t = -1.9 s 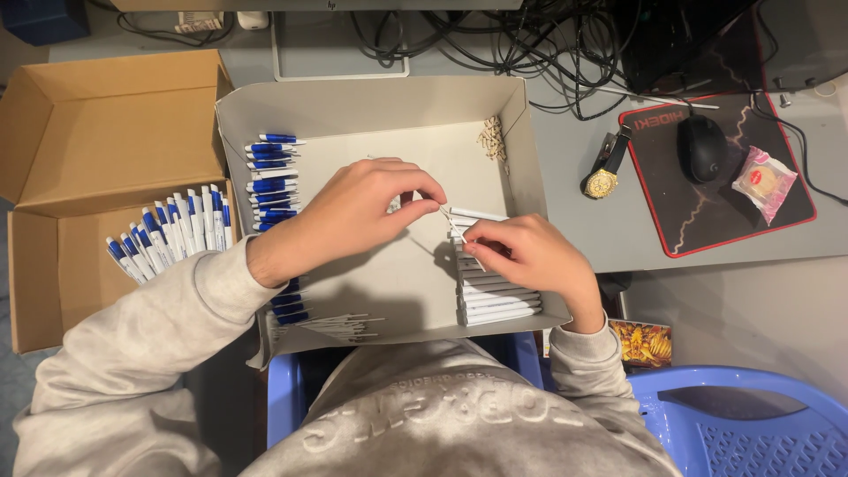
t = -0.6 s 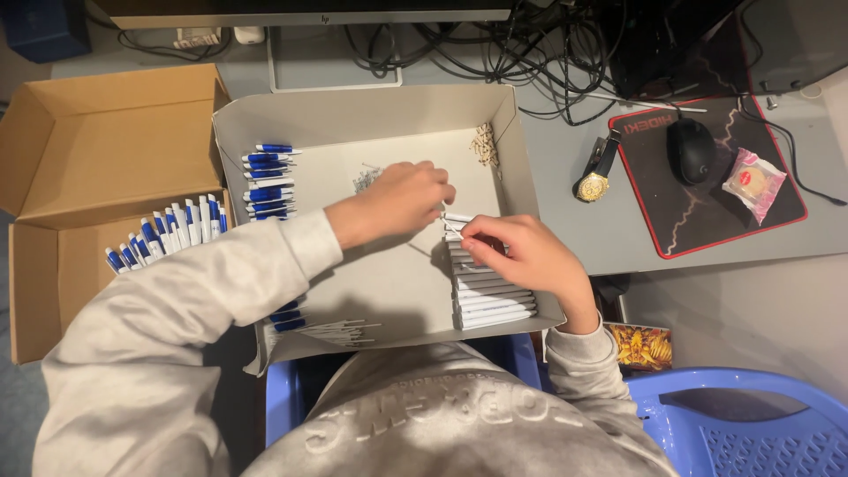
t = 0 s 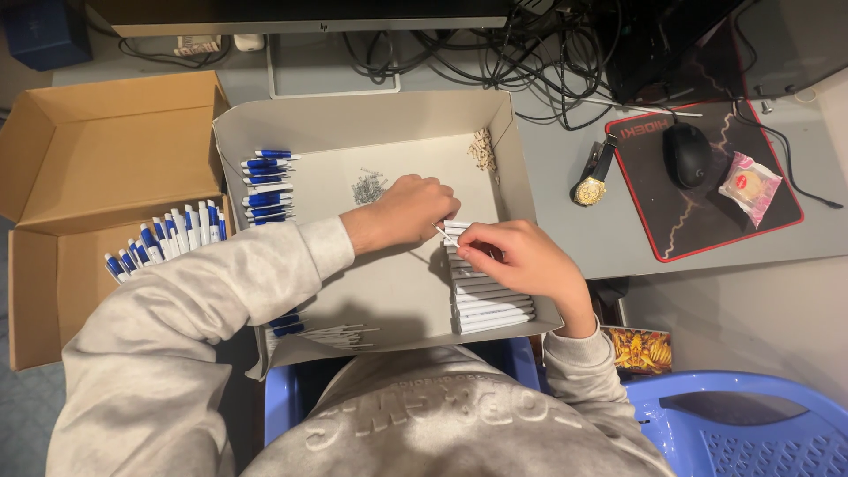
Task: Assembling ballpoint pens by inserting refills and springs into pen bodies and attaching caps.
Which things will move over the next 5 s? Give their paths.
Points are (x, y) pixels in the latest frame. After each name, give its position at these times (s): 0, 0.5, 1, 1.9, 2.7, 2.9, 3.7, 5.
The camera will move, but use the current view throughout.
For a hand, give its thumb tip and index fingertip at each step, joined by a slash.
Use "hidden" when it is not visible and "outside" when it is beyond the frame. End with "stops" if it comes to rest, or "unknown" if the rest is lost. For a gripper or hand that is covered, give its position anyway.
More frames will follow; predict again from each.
thin white ink refill: (452, 240) (451, 238) (478, 224) (452, 211) hidden hidden hidden hidden
white pen barrel: (468, 225) (469, 212) (392, 198) (332, 226) (353, 248) (356, 246) (382, 264) (381, 269)
left hand: (438, 226)/(442, 219) (444, 204)/(450, 199) (413, 193)/(428, 180) (398, 220)/(402, 209) (414, 239)/(414, 228) (409, 238)/(415, 230) (398, 269)/(402, 268) (398, 275)/(401, 273)
right hand: (468, 250)/(468, 257) (469, 251)/(466, 258) (487, 228)/(477, 228) (457, 210)/(445, 216) (434, 225)/(418, 208) (452, 195)/(429, 179) (487, 153)/(494, 164) (493, 138)/(488, 152)

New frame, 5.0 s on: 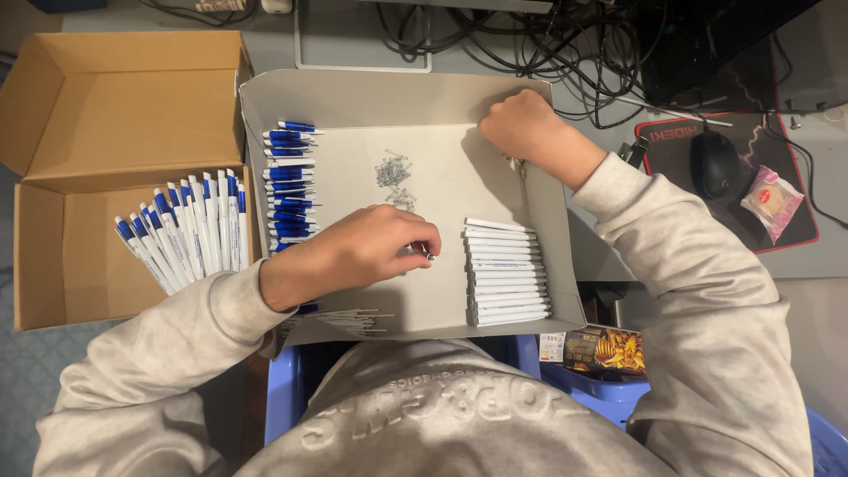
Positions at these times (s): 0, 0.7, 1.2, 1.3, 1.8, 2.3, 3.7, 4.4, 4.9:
left hand: (424, 261)/(426, 259) (425, 260)/(425, 257) (424, 246)/(425, 242) (424, 245)/(425, 241) (424, 245)/(431, 239) (349, 195)/(350, 183) (267, 114)/(276, 132) (285, 116)/(288, 139) (279, 109)/(287, 126)
right hand: (519, 128)/(513, 141) (501, 136)/(506, 138) (472, 185)/(464, 181) (470, 202)/(458, 197) (447, 250)/(445, 244) (437, 259)/(442, 257) (436, 268)/(424, 262) stops

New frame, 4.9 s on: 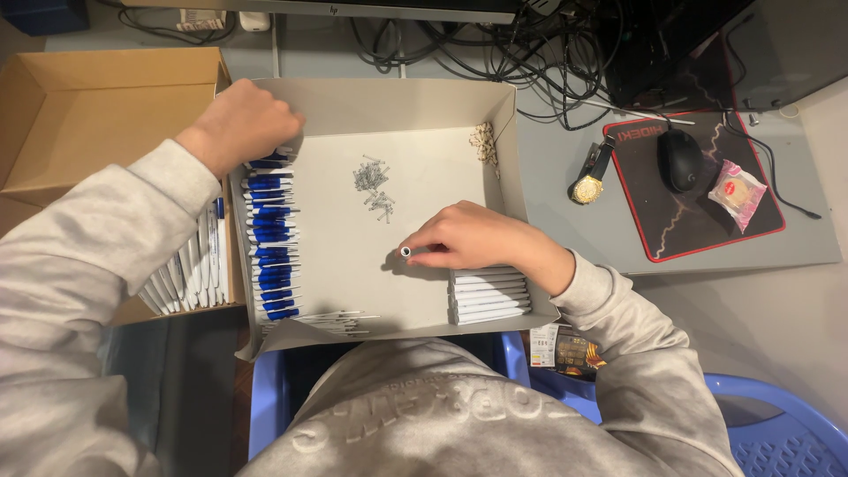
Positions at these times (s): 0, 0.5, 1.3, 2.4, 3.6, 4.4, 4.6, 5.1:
white pen barrel: (407, 254) (406, 254) (407, 250) (414, 248) (406, 212) (415, 215) (415, 216) (428, 216)
blue and white pen cap with clip: hidden hidden (337, 182) (388, 246) (380, 211) (391, 214) stops
left hand: (260, 118)/(268, 134) (262, 113)/(269, 127) (338, 193)/(349, 176) (403, 256)/(401, 245) (399, 222)/(390, 212) (404, 221)/(398, 213) stops
right hand: (414, 259)/(404, 260) (412, 260)/(405, 258) (409, 258)/(434, 258) (419, 255)/(417, 256) (426, 198)/(427, 190) (422, 201)/(417, 206) (420, 205)/(414, 211) (418, 210)/(409, 217)

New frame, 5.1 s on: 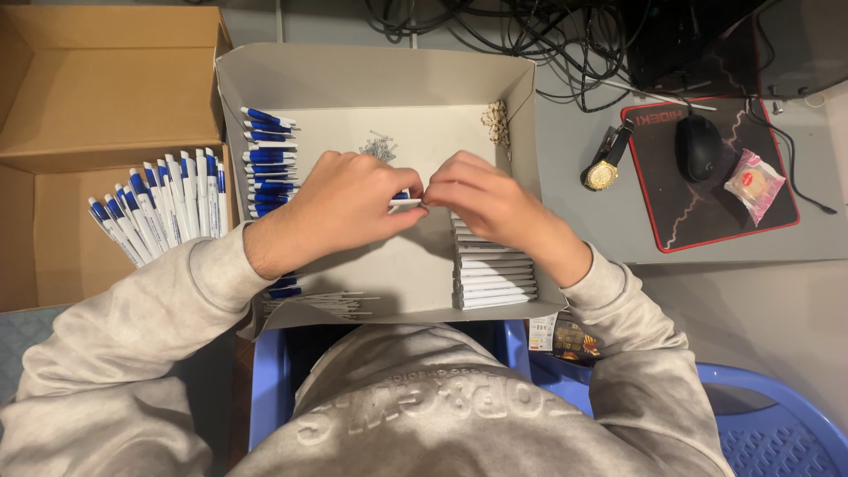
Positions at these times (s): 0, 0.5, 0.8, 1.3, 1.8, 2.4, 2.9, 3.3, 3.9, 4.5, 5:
white pen barrel: (440, 200) (455, 201) (454, 205) (465, 180) (462, 190) (476, 181) (469, 210) stops
blue and white pen cap with clip: (403, 200) (396, 187) (387, 178) (351, 175) (378, 177) (392, 203) (396, 221) (396, 222) (399, 212) (408, 206) (414, 213)
left hand: (415, 209)/(407, 203) (420, 202)/(417, 193) (423, 195)/(424, 181) (356, 183)/(376, 165) (379, 184)/(398, 166) (392, 210)/(399, 199) (382, 217)/(387, 215) (383, 217)/(387, 215) (392, 211)/(391, 204) (418, 189)/(409, 191) (424, 194)/(415, 198)
right hand: (430, 194)/(420, 200) (433, 206)/(420, 189) (431, 207)/(410, 173) (460, 178)/(431, 163) (453, 186)/(417, 167) (467, 184)/(439, 160) (462, 215)/(438, 197) stops

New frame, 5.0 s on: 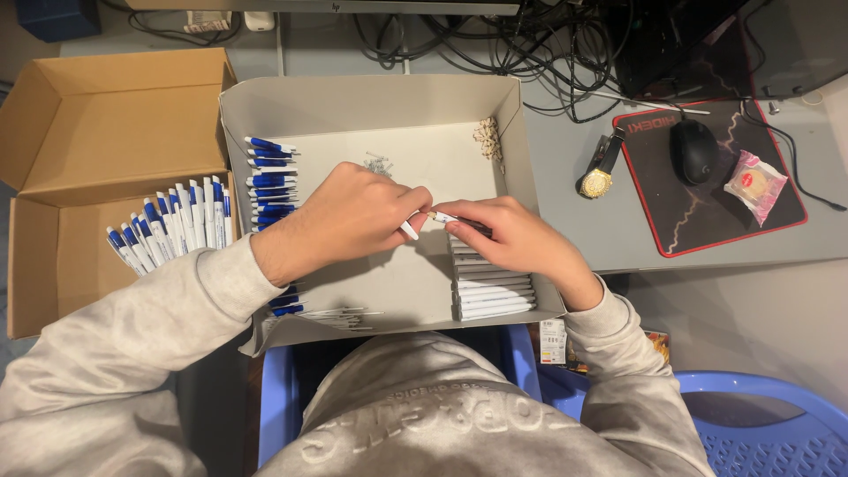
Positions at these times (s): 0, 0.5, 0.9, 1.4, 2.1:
blue and white pen cap with clip: (407, 228) (411, 234) (406, 223) (407, 194) (417, 208)
left hand: (416, 209)/(407, 213) (418, 211)/(406, 219) (420, 212)/(414, 211) (405, 205)/(417, 199) (415, 218)/(439, 213)

